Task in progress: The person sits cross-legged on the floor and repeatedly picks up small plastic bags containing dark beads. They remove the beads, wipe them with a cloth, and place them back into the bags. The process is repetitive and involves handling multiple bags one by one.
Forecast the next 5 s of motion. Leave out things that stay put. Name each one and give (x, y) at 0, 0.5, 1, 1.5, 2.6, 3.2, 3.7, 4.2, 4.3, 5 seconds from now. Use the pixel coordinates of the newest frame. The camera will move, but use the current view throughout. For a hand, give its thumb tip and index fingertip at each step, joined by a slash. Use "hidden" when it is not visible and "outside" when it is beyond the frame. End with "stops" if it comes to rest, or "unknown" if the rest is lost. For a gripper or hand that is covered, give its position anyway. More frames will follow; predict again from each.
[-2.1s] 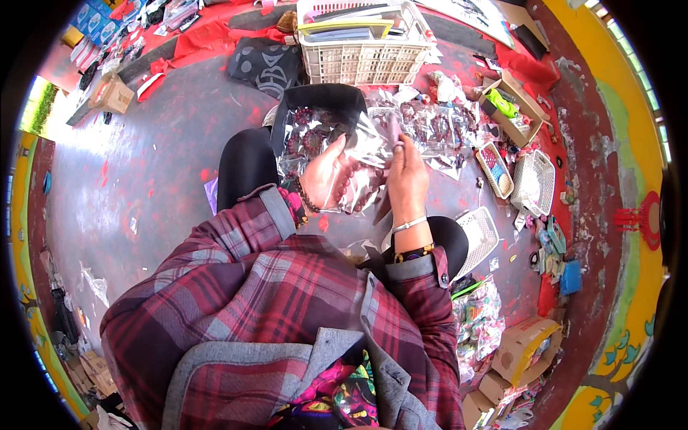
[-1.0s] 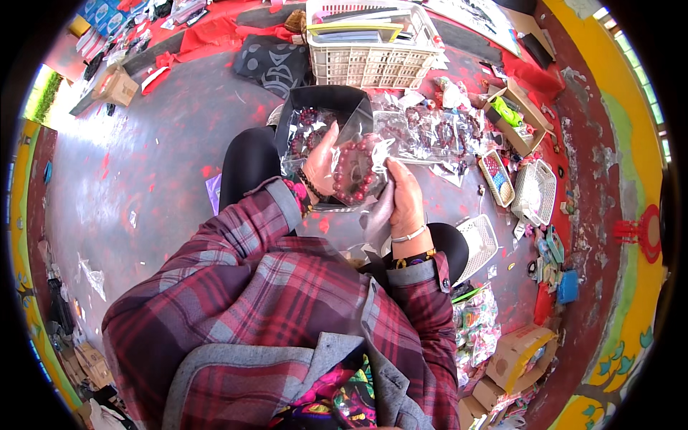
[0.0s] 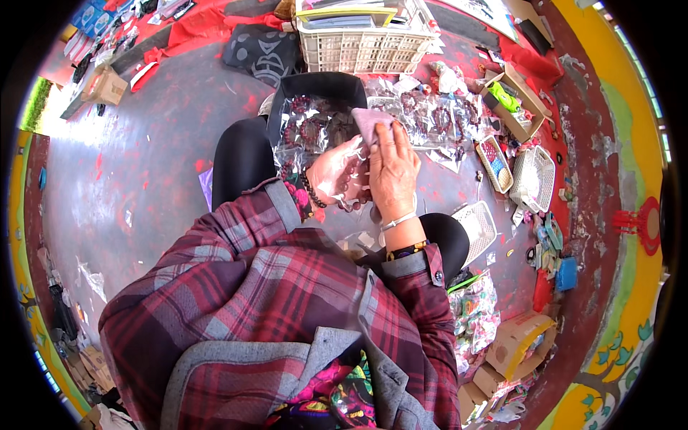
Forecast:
mauve wiping cloth: (371, 125) (407, 148) (394, 159) (401, 165) (415, 171) (412, 173) (412, 174) (425, 188) stops
clear bag with dark red bead bracelet: (350, 175) (335, 144) (309, 117) (304, 126) (327, 111) (331, 116) (336, 106) stops
left hand: (356, 138)/(381, 146) (313, 108)/(351, 112) (297, 110)/(307, 109) (291, 122)/(297, 118) (326, 112)/(329, 109) (330, 124)/(326, 111) (343, 98)/(343, 94) (385, 126)/(384, 118) (385, 126)/(384, 116) (391, 114)/(388, 119)
right hand: (378, 147)/(384, 127) (422, 146)/(425, 135) (414, 149)/(413, 138) (424, 155)/(421, 143) (437, 160)/(431, 154) (433, 166)/(427, 159) (433, 169)/(426, 161) (442, 182)/(436, 174) (444, 184)/(437, 176) (445, 179)/(439, 169)

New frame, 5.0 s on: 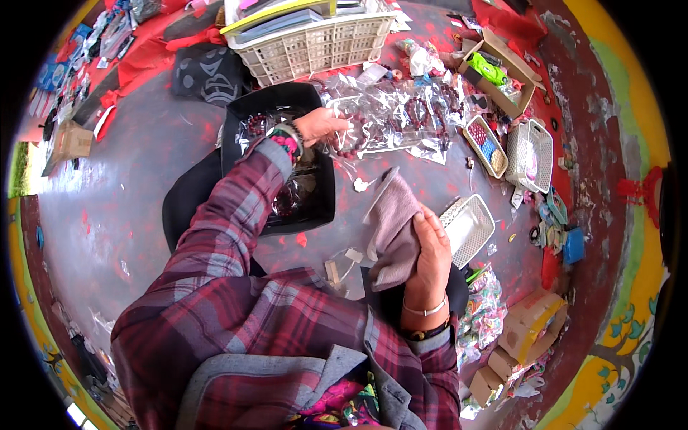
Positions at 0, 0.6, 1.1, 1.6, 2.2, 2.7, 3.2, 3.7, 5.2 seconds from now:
mauve wiping cloth: (394, 229) (341, 196) (327, 170) (356, 219) (329, 237) (342, 239) (367, 179) (322, 166) (364, 214)
clear bag with dark red bead bracelet: (348, 135) (302, 213) (317, 255) (292, 238) (316, 195) (289, 220) (288, 209) (302, 243) (276, 150)
left hand: (350, 124)/(349, 129) (284, 190)/(312, 165) (298, 186)/(345, 188) (260, 176)/(301, 159) (327, 184)/(304, 149) (258, 156)/(315, 159) (265, 163)/(308, 156) (298, 182)/(340, 187) (299, 156)/(298, 151)
right hand: (417, 216)/(410, 203) (349, 230)/(357, 200) (328, 209)/(335, 176) (374, 179)/(374, 166) (337, 194)/(329, 185) (349, 189)/(342, 190) (356, 200)/(372, 172) (336, 193)/(346, 165) (388, 197)/(381, 186)

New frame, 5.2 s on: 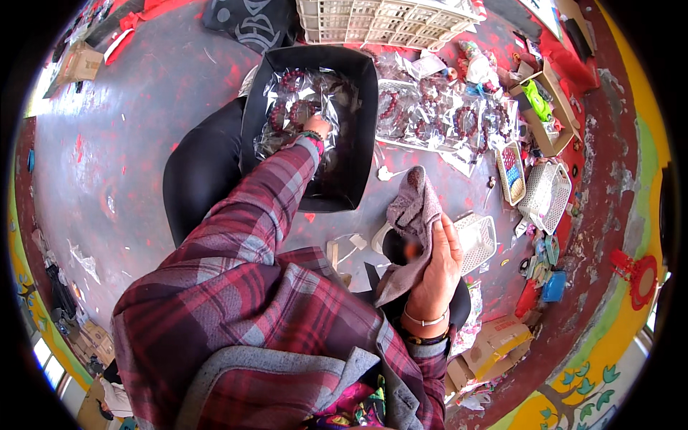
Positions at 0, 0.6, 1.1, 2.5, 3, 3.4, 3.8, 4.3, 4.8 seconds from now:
mauve wiping cloth: (411, 231) (399, 237) (413, 249) (464, 237) (416, 199) (429, 212) (427, 212) (427, 218) (339, 204)
clear bag with dark red bead bracelet: (389, 105) (389, 105) (389, 105) (403, 199) (381, 259) (383, 237) (355, 218) (349, 188) (376, 206)
left hand: (328, 125)/(328, 119) (347, 102)/(351, 99) (393, 112)/(383, 102) (365, 127)/(421, 141) (376, 198)/(417, 209) (362, 182)/(407, 179) (350, 178)/(389, 189) (344, 168)/(365, 158) (332, 148)/(387, 176)
right hand: (441, 222)/(435, 207) (429, 234)/(411, 227) (440, 246)/(425, 240) (455, 257)/(476, 232) (401, 226)/(431, 198) (444, 209)/(452, 193) (450, 204)/(450, 187) (454, 209)/(447, 195) (337, 232)/(345, 204)

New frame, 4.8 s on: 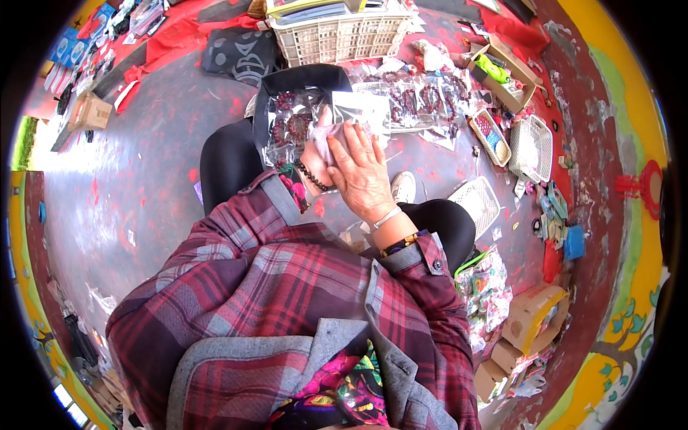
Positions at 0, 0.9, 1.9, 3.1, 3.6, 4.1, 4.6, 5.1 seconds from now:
mauve wiping cloth: (331, 141) (403, 153) (397, 155) (401, 168) (397, 166) (394, 168) (429, 161) (390, 194)
clear bag with dark red bead bracelet: (355, 127) (292, 97) (299, 164) hidden hidden hidden hidden hidden
clear bag with dark red bead bracelet: hidden (373, 110) (373, 110) (373, 110) (373, 110) (378, 99) (375, 104) (349, 157)
left hand: (319, 107)/(359, 111) (282, 84)/(291, 77) (317, 161)/(318, 163) (389, 96)/(392, 83) (379, 106)/(390, 92) (387, 90)/(390, 83) (353, 70)/(370, 79) (318, 96)/(357, 131)
right hand: (335, 165)/(335, 138) (423, 134)/(413, 132) (421, 137)/(406, 138) (417, 163)/(400, 160) (412, 159)/(396, 157) (408, 161)/(392, 160) (451, 146)/(438, 139) (381, 155)/(376, 149)

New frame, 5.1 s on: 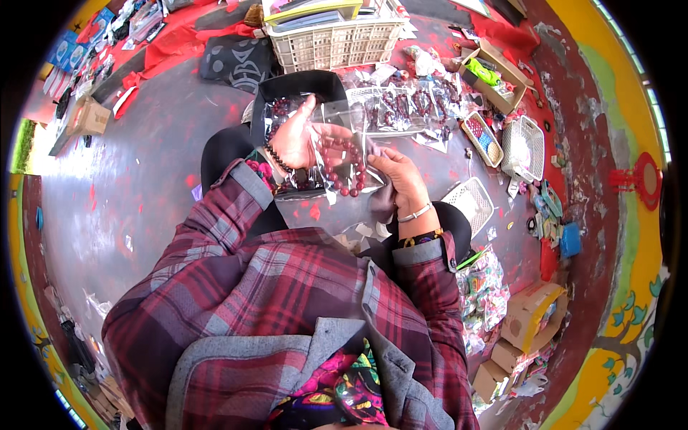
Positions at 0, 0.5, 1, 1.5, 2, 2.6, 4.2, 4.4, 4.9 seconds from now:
mauve wiping cloth: (383, 191) (396, 155) (338, 139) (390, 163) (358, 143) (356, 181) (328, 154) (337, 131) (399, 138)
clear bag with dark red bead bracelet: (343, 159) (328, 133) (341, 176) (338, 146) (323, 130) (337, 107) (333, 172) (338, 164) (286, 98)
left hand: (312, 99)/(350, 132) (308, 111)/(332, 104) (326, 117)/(368, 125) (332, 134)/(350, 116) (310, 110)/(328, 100) (315, 89)/(327, 74) (313, 122)/(347, 128) (314, 125)/(348, 132) (273, 96)/(285, 91)
right hand: (374, 154)/(369, 149) (405, 138)/(398, 136) (342, 154)/(344, 127) (408, 130)/(406, 125) (363, 146)/(364, 131) (373, 132)/(357, 129) (330, 157)/(326, 130) (341, 135)/(341, 113) (394, 126)/(401, 139)

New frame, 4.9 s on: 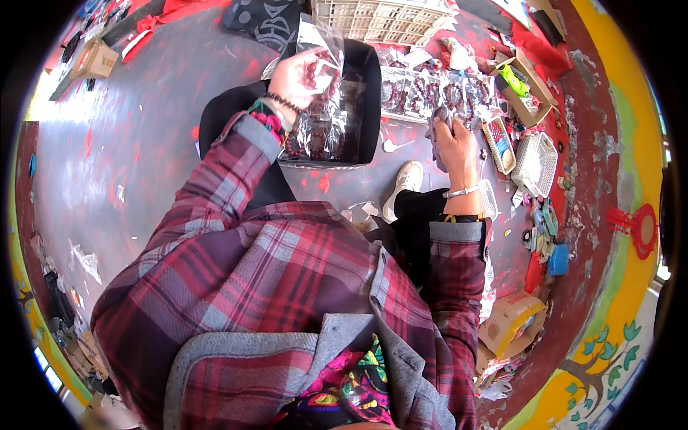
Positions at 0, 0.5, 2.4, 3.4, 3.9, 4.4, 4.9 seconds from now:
mauve wiping cloth: (439, 131) (413, 110) (408, 166) (464, 135) (388, 131) (444, 116) (430, 131)
clear bag with dark red bead bracelet: (320, 62) (293, 128) hidden hidden hidden hidden hidden
clear bag with dark red bead bracelet: (393, 91) (393, 91) (385, 88) (392, 92) (404, 121) (416, 140) (409, 97)
left hand: (314, 57)/(328, 55) (299, 128)/(302, 125) (383, 105)/(378, 101) (379, 86)/(395, 71) (382, 85)/(417, 106) (402, 127)/(420, 109) (377, 73)/(400, 72)
right hand: (438, 119)/(440, 133) (411, 111)/(414, 112) (409, 176)/(416, 160) (494, 123)/(474, 111) (389, 131)/(398, 101) (446, 111)/(446, 114) (445, 112)/(427, 102)

